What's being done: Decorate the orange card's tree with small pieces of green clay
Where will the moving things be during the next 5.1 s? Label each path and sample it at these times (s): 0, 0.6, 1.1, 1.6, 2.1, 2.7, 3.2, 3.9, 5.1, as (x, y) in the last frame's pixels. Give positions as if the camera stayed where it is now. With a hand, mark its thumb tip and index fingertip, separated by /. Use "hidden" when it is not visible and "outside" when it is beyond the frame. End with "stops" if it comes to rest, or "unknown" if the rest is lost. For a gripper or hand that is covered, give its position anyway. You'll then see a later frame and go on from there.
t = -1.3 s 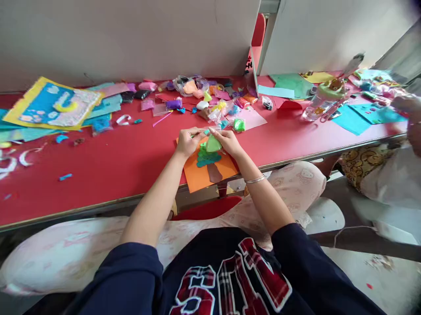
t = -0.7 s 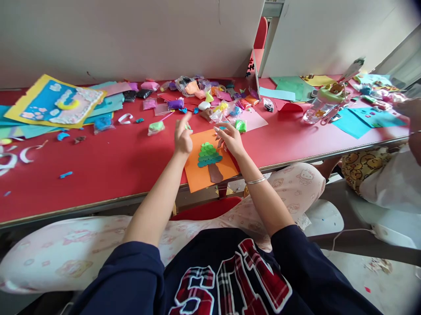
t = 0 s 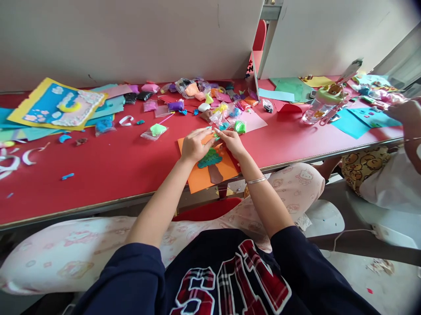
lump of light green clay: (214, 134) (204, 134) (209, 133) (210, 137) (209, 135) (208, 134) (212, 138) stops
left hand: (215, 138)/(214, 131) (207, 131)/(206, 139) (202, 126)/(202, 133) (214, 135)/(212, 135) (210, 133)/(206, 132) (206, 130)/(202, 129) (213, 137)/(213, 136) (211, 135)/(211, 137) (214, 139)/(212, 131)
right hand: (212, 127)/(216, 139) (206, 137)/(212, 136) (209, 131)/(213, 140) (205, 136)/(213, 144) (211, 130)/(214, 143) (209, 133)/(213, 144) (207, 138)/(210, 148) (205, 140)/(212, 150) (212, 129)/(207, 139)

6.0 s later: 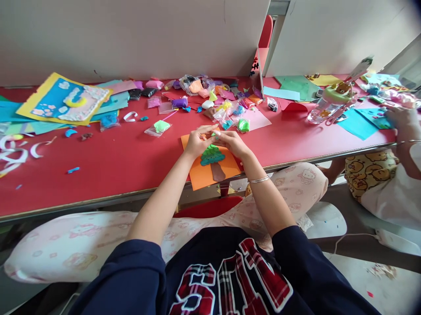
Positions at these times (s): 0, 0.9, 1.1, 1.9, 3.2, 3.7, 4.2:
left hand: (219, 135)/(216, 127) (219, 138)/(219, 134) (214, 130)/(214, 132) (208, 125)/(206, 125) (216, 136)/(214, 135) (209, 128)/(207, 122) (211, 129)/(209, 129)
right hand: (213, 133)/(208, 135) (209, 143)/(207, 145) (209, 140)/(209, 144) (209, 141)/(206, 143) (208, 143)/(207, 143) (209, 140)/(205, 138) (208, 140)/(205, 142)

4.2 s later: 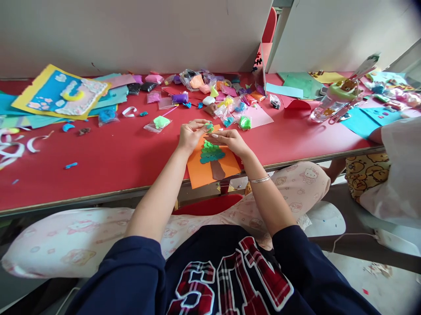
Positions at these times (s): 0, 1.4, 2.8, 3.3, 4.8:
lump of light green clay: (210, 128) (212, 129) (212, 129) (219, 129) (224, 128)
left hand: (213, 126)/(210, 126) (208, 120)/(206, 118) (215, 127)/(213, 129) (221, 133)/(219, 128) (202, 118)/(200, 118)
right hand: (209, 137)/(206, 139) (212, 135)/(209, 135) (210, 135)/(210, 140) (216, 124)/(215, 132) (221, 122)/(220, 134)

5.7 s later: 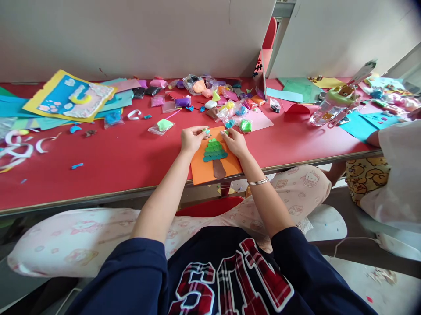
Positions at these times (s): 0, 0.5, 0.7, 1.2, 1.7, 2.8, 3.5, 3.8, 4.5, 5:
tiny bit of light green clay: (206, 130) (203, 127) (209, 131) (211, 132) (212, 131) (211, 130) (205, 126) (203, 125) (211, 138) (211, 136)
left hand: (210, 129)/(208, 127) (206, 123)/(206, 127) (213, 130)/(208, 128) (212, 129)/(208, 131) (214, 130)/(212, 136) (214, 130)/(210, 133) (205, 125)/(207, 126) (204, 123)/(205, 126) (212, 137)/(209, 137) (212, 135)/(208, 135)

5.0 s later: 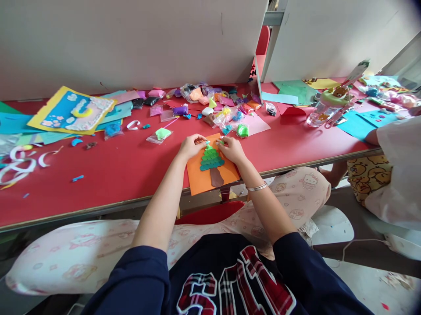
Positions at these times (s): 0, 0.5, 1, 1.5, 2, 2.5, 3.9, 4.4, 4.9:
orange card with clay tree: (211, 164) (211, 164) (211, 164) (211, 164) (210, 156) (209, 139) (204, 135) (208, 136) hidden
tiny bit of light green clay: (208, 143) (209, 145) (209, 144) (209, 145) (204, 139) (212, 121) (207, 116) (212, 119) hidden
left hand: (210, 141)/(205, 141) (211, 145)/(204, 142) (210, 145)/(203, 141) (196, 137)/(191, 139) (172, 121)/(174, 132) (206, 134)/(203, 130) (200, 130)/(199, 128) (207, 137)/(203, 130) unknown
right hand: (217, 143)/(225, 147) (217, 142)/(225, 146) (219, 143)/(223, 147) (219, 143)/(223, 147) (214, 140)/(222, 137) (228, 126)/(230, 134) (217, 136)/(226, 131) (218, 135)/(226, 130) (228, 126)/(234, 134)

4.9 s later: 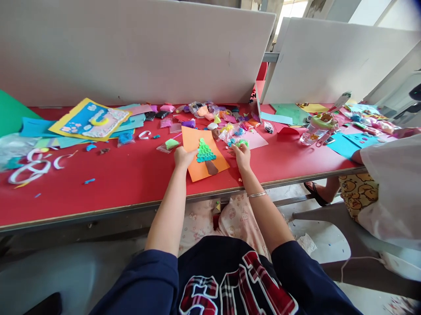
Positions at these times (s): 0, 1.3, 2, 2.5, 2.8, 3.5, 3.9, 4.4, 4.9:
lump of light green clay: (238, 145) hidden (226, 185) (228, 183) (226, 183) (228, 185) (230, 185) (221, 182) (222, 185)
right hand: (232, 141)/(236, 148) (229, 140)/(228, 148) (224, 198)/(217, 179) (223, 198)/(218, 177) (221, 198)/(216, 177) (223, 198)/(217, 180) (223, 197)/(219, 182) (216, 194)/(213, 175) (218, 194)/(215, 176)

